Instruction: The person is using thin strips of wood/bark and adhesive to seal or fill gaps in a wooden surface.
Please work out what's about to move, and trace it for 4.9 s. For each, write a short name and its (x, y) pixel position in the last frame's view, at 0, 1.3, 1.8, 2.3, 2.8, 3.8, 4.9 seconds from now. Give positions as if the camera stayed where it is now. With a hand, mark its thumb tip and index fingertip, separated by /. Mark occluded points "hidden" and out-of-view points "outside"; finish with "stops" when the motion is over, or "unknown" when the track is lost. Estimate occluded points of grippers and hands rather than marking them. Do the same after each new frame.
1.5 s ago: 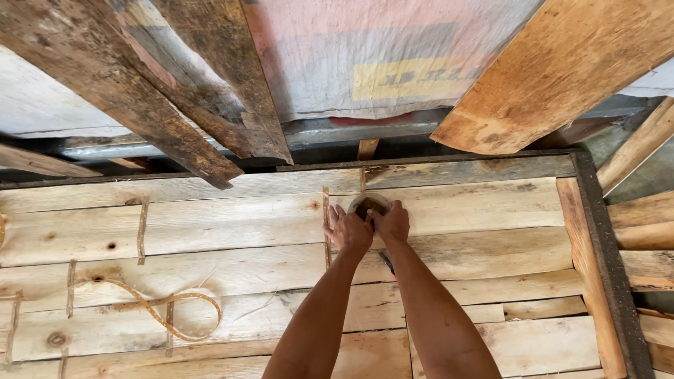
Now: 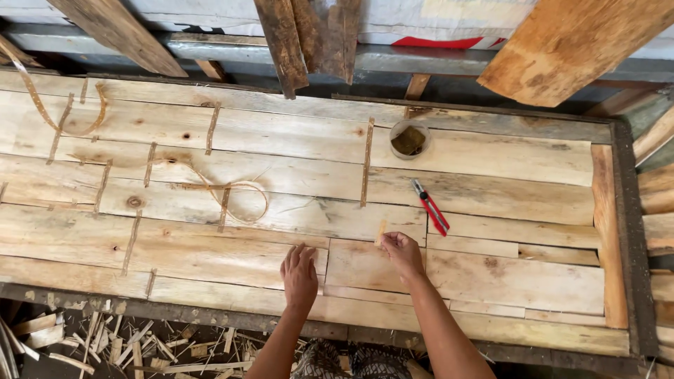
short brown tape piece: (381, 233) (352, 258) (340, 249) stops
left hand: (310, 260)/(311, 251) (329, 283)/(335, 261) (331, 283)/(335, 264) (331, 281)/(330, 262) (332, 281)/(332, 258) (331, 283)/(334, 259) (332, 280)/(327, 258)
right hand: (381, 237)/(381, 239) (350, 261)/(350, 266) (340, 251)/(343, 257) (340, 250)/(344, 255) (340, 250)/(343, 255) (341, 241)/(352, 248) (336, 249)/(355, 248)

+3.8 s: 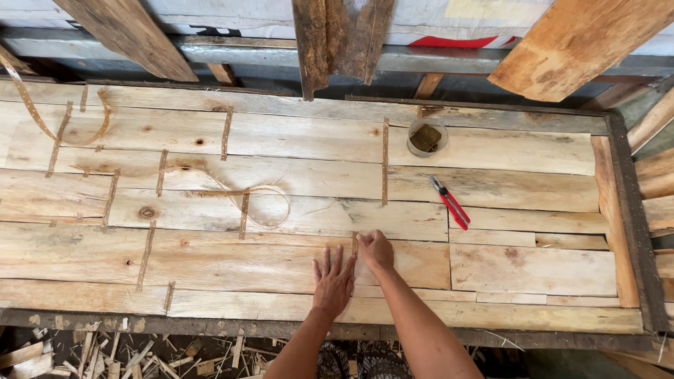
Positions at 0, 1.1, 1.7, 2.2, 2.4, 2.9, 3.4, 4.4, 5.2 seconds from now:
left hand: (351, 277)/(353, 252) (352, 274)/(346, 252) (351, 272)/(347, 254) (351, 272)/(348, 255) (351, 273)/(348, 255) (351, 272)/(348, 251) (351, 275)/(353, 251) (338, 282)/(350, 261) (342, 282)/(354, 265)
right hand: (357, 235)/(367, 241) (355, 243)/(372, 241) (352, 244)/(373, 241) (351, 260)/(370, 241) (353, 254)/(372, 245) (357, 247)/(371, 246) (352, 241)/(369, 246) (364, 281)/(362, 276) (355, 293)/(356, 286)

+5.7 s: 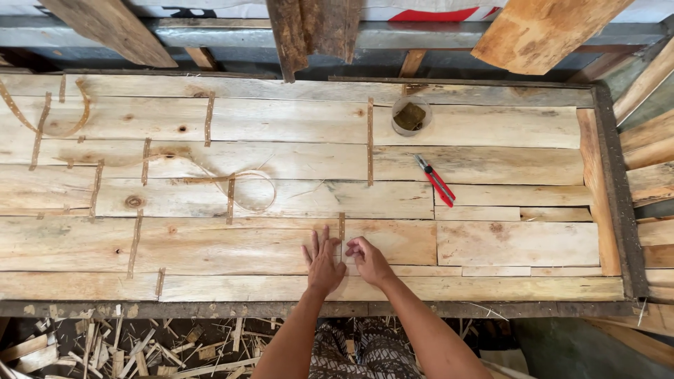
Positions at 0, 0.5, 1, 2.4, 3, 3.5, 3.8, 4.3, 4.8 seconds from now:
red utility knife: (436, 181) (436, 181) (427, 168) (381, 280) (376, 278) (374, 280) (372, 281) (372, 279) (404, 248)
left hand: (343, 265)/(339, 240) (341, 261)/(334, 229) (345, 246)/(340, 232) (339, 269)/(353, 247) (337, 272)/(351, 249) (348, 275)/(340, 272) (341, 267)/(341, 270) (340, 263)/(340, 266) (343, 267)/(345, 249)
right hand: (354, 253)/(348, 246) (417, 209)/(421, 200) (435, 186)/(442, 167) (387, 283)/(375, 273) (391, 285)/(379, 274) (381, 288)/(375, 276) (377, 289)/(373, 277) (381, 287)/(375, 272) (408, 262)/(408, 246)

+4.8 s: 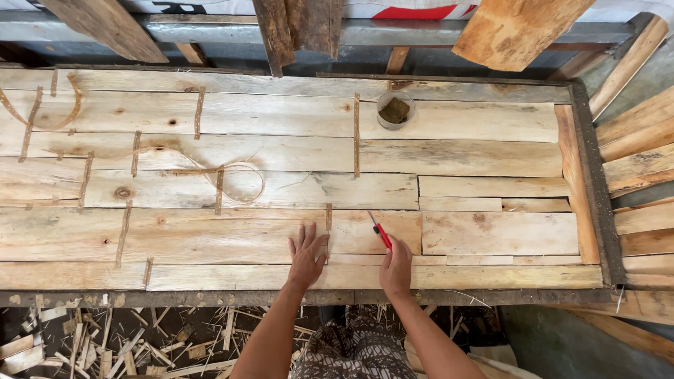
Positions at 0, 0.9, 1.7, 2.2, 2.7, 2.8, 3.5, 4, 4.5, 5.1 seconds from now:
red utility knife: (383, 236) (380, 231) (378, 232) (383, 242) (383, 242) (383, 242) (383, 242) (376, 230) (358, 263) (362, 265)
left hand: (325, 255)/(327, 237) (318, 253)/(327, 236) (311, 258)/(324, 240) (314, 258)/(327, 239) (312, 259)/(327, 242) (312, 259)/(327, 242) (310, 256)/(329, 238) (318, 253)/(328, 234) (317, 252)/(330, 238) (319, 261)/(329, 237)
right hand: (387, 250)/(388, 234) (386, 245)/(386, 228) (385, 247)/(386, 230) (343, 254)/(340, 248) (329, 255)/(335, 251) (328, 254)/(333, 253) (328, 272)/(327, 272) (379, 240)/(386, 221) (360, 265)/(352, 261) (359, 269)/(351, 262)

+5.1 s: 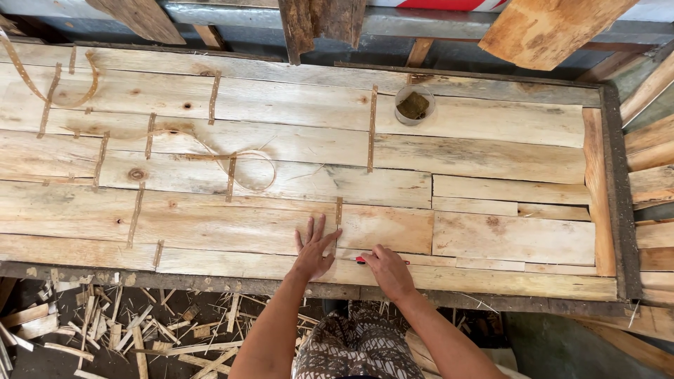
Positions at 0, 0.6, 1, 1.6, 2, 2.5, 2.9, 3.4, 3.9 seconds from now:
red utility knife: (375, 260) (370, 257) (385, 228) stops
long brown tape strip: (230, 162) (230, 162) (230, 162) (230, 162) (230, 162) (230, 162) (210, 157) (185, 147) (192, 150)
left hand: (330, 254)/(341, 230) (328, 260)/(340, 231) (327, 260)/(341, 232) (327, 257)/(341, 228) (320, 249)/(334, 231) (297, 215)/(295, 207) (267, 176)/(250, 167) (294, 171)/(294, 169) (307, 173)/(306, 173)
right hand: (371, 264)/(363, 256) (370, 261)/(362, 254) (388, 234)/(387, 222) (365, 249)/(362, 239) (362, 245)/(359, 237) (335, 232)/(333, 226) (311, 207)/(309, 196) (302, 177)/(303, 174) (319, 169)/(324, 169)

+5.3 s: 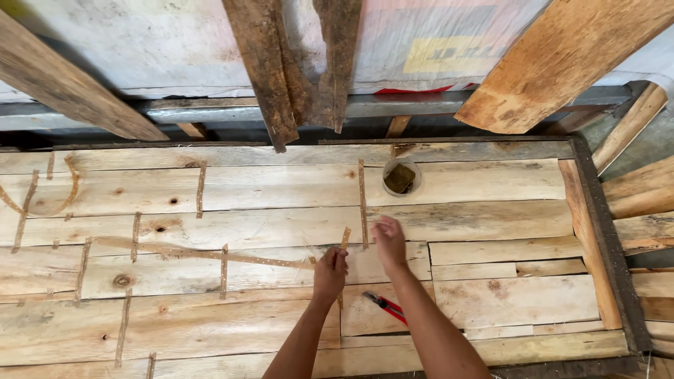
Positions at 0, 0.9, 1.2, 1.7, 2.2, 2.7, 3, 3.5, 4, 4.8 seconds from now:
round plastic cup with sponge: (400, 178) (446, 231) (464, 241) (464, 241) (457, 238) (459, 240) (456, 241) (452, 242) (458, 243) (458, 243)
medium brown tape piece: (344, 242) (408, 242) (453, 250) (462, 236) (464, 234) (465, 238) (452, 253) (427, 277) (422, 301) outside
left hand: (344, 250)/(347, 255) (406, 249)/(405, 255) (444, 262)/(442, 266) (450, 256)/(443, 264) (455, 249)/(443, 266) (454, 254)/(443, 268) (446, 269)/(435, 285) (414, 296)/(405, 314) (412, 316)/(406, 333) outside
right hand: (369, 225)/(373, 218) (454, 243)/(458, 240) (474, 257)/(486, 255) (475, 237)/(486, 224) (451, 244)/(483, 232) (452, 247)/(483, 235) (452, 244)/(477, 238) (465, 235)/(484, 232) (441, 274)/(442, 275) (374, 315)/(376, 316)

